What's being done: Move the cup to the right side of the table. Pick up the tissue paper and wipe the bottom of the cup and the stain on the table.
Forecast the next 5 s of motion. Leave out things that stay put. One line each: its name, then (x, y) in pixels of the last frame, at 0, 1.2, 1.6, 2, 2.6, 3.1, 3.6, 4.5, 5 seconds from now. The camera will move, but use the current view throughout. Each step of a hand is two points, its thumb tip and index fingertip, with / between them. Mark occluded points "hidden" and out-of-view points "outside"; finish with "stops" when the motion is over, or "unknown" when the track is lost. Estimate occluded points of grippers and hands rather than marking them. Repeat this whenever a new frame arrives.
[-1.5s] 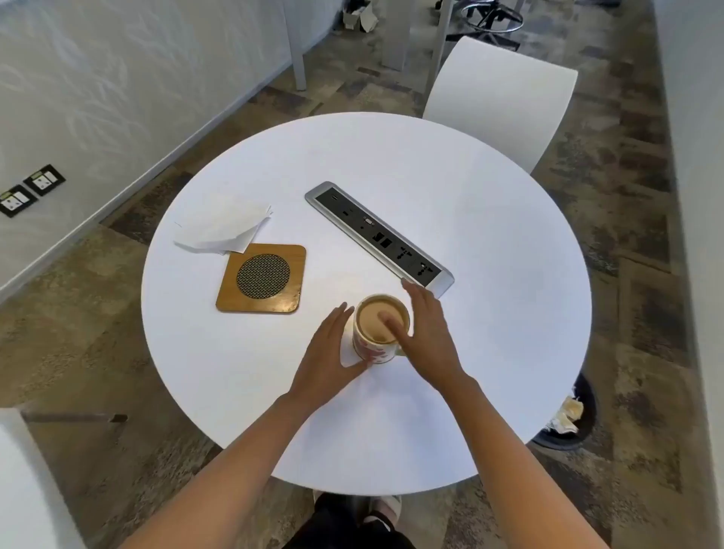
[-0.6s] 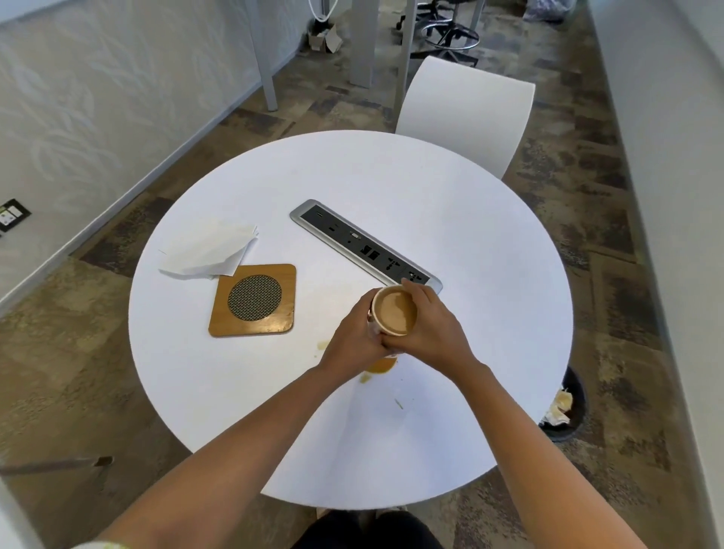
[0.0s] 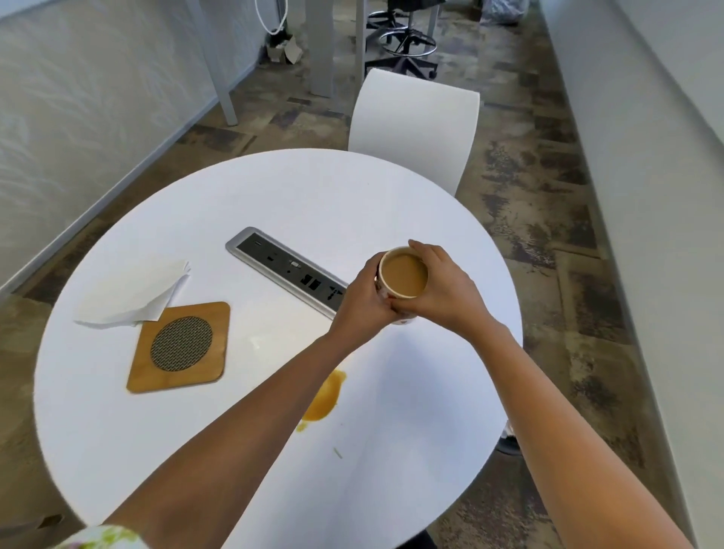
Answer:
white mug with red hearts: (403, 282) (422, 225) (421, 229) (422, 229) (422, 230) (432, 231) stops
white tissue paper: (130, 292) (130, 292) (130, 292) (130, 292) (130, 292) (130, 292) (130, 292) (145, 286) (139, 272)
left hand: (417, 314)/(402, 258) (443, 236)/(427, 198) (442, 241)/(428, 201) (440, 241)/(429, 202) (416, 233)/(409, 203) (306, 221)/(308, 204) (120, 272)/(119, 259) (96, 306)/(80, 303) (81, 268)/(90, 275)
right hand: (386, 298)/(409, 238) (419, 229)/(428, 190) (418, 232)/(426, 194) (417, 234)/(427, 193) (418, 229)/(430, 188) (341, 195)/(345, 184) (160, 245)/(172, 237) (148, 290)/(185, 260) (130, 257)/(168, 225)

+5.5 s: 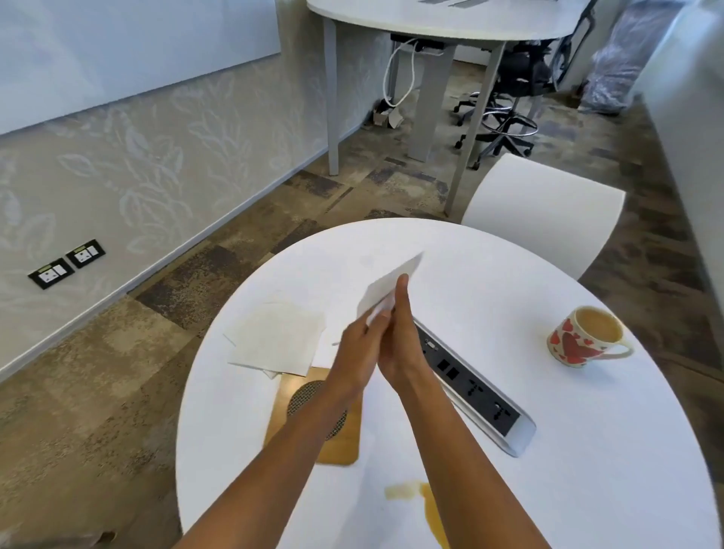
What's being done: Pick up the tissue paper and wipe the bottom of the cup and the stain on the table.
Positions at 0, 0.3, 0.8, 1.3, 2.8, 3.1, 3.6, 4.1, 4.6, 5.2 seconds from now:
white mug with red hearts: (585, 336) (585, 336) (580, 335) (575, 335) (617, 310) (641, 302) (665, 304) (680, 313) (656, 294) (658, 289)
white tissue paper: (388, 285) (457, 306) (610, 326) (665, 339) (623, 355) (638, 360) (659, 344) (640, 352) (622, 360) (621, 350)
left hand: (386, 310)/(397, 296) (491, 339)/(509, 329) (585, 333)/(587, 317) (608, 340)/(584, 302) (687, 329)/(659, 281) outside/(683, 268) outside/(718, 268) outside outside/(715, 260) outside/(715, 254)
right hand: (397, 280)/(371, 278) (490, 306)/(472, 303) (653, 332)/(663, 314) (696, 347)/(697, 330) (660, 374)/(663, 354) (684, 357)/(703, 350) (676, 336)/(691, 318) (665, 321)/(656, 306) (657, 362)/(647, 336) (681, 345)/(664, 332)

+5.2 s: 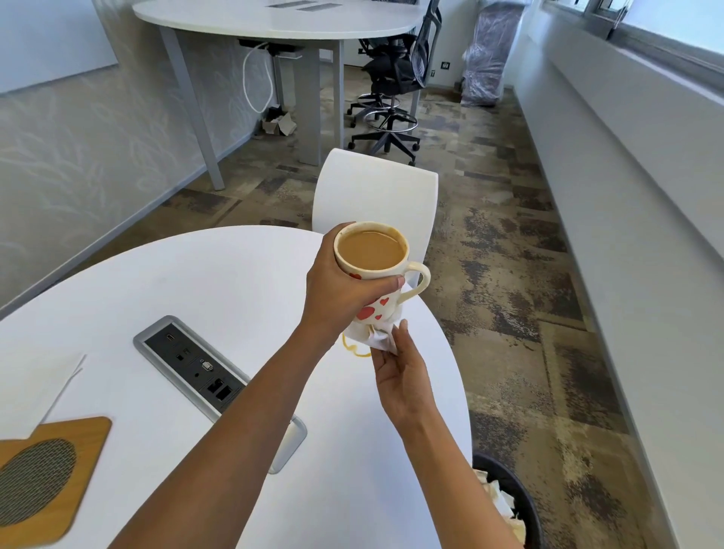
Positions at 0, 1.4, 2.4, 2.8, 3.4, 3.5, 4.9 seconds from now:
white mug with red hearts: (371, 268) (388, 285) (390, 288) (381, 288) (357, 283) (355, 284) (371, 285)
white tissue paper: (374, 334) hidden hidden hidden (412, 323) (408, 329) (365, 349)
left hand: (403, 281)/(364, 227) (421, 300)/(382, 240) (423, 302)/(385, 244) (411, 302)/(376, 246) (389, 295)/(349, 238) (387, 295)/(345, 238) (404, 294)/(364, 238)
right hand: (394, 322)/(377, 312) (384, 316)/(383, 301) (376, 306)/(372, 295) (352, 337)/(350, 319) (393, 336)/(404, 311) (391, 339)/(398, 315) (359, 337)/(359, 320)

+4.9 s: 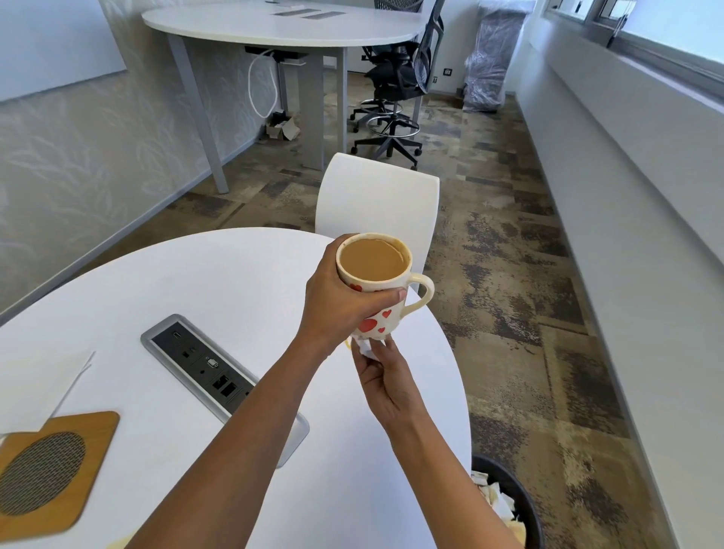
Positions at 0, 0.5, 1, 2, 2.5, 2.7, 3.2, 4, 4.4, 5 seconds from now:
white mug with red hearts: (373, 283) (378, 288) (367, 279) (331, 280) (324, 284) (326, 285) (319, 280) (317, 278) stops
left hand: (405, 291)/(368, 238) (411, 300)/(371, 244) (397, 292)/(359, 237) (357, 291)/(322, 249) (349, 293)/(316, 255) (349, 295)/(318, 257) (342, 289)/(312, 254) (342, 285)/(309, 250) stops
right hand: (362, 334)/(361, 318) (378, 304)/(371, 294) (353, 333)/(346, 321) (363, 356)/(362, 342) (386, 365)/(382, 341) (383, 332)/(382, 312) (396, 339)/(390, 320) (321, 393)/(305, 383) (324, 334)/(313, 325) (346, 359)/(337, 343)

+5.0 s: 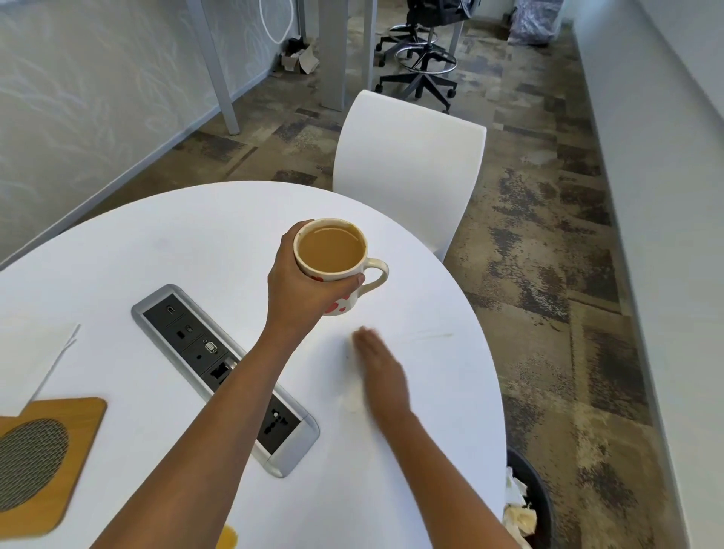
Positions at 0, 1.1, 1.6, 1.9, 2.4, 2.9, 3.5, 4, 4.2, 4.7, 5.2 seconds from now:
white mug with red hearts: (330, 265) (336, 274) (319, 260) (309, 252) (294, 239) (320, 256) (337, 272) (351, 289) (352, 298) (369, 310) (372, 317)
white tissue paper: hidden hidden hidden hidden hidden hidden hidden hidden hidden (471, 332) (462, 319)
right hand: (365, 352)/(355, 332) (404, 349)/(388, 329) unknown

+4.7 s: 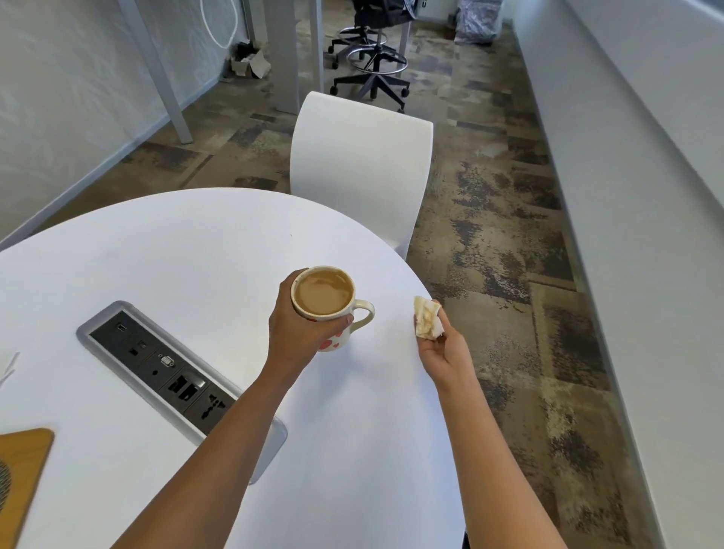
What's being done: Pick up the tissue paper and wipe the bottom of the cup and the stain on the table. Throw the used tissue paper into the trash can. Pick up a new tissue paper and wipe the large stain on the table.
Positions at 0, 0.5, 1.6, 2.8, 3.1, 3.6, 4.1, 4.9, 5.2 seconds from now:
white tissue paper: (428, 318) (418, 307) (487, 341) hidden hidden hidden hidden hidden hidden
white tissue paper: (6, 368) (6, 368) (6, 368) (6, 368) (6, 368) (6, 368) (6, 368) outside outside
left hand: (354, 318)/(316, 272) (358, 323)/(323, 283) (377, 334)/(365, 301) (423, 414)/(425, 385) (373, 411)/(380, 390) (96, 385)/(116, 369) outside outside outside
right hand: (434, 316)/(423, 303) (416, 298)/(410, 293) (480, 349)/(484, 336) (548, 466)/(550, 457) (495, 402)/(494, 399) (181, 349)/(186, 349) outside outside outside/(11, 359)

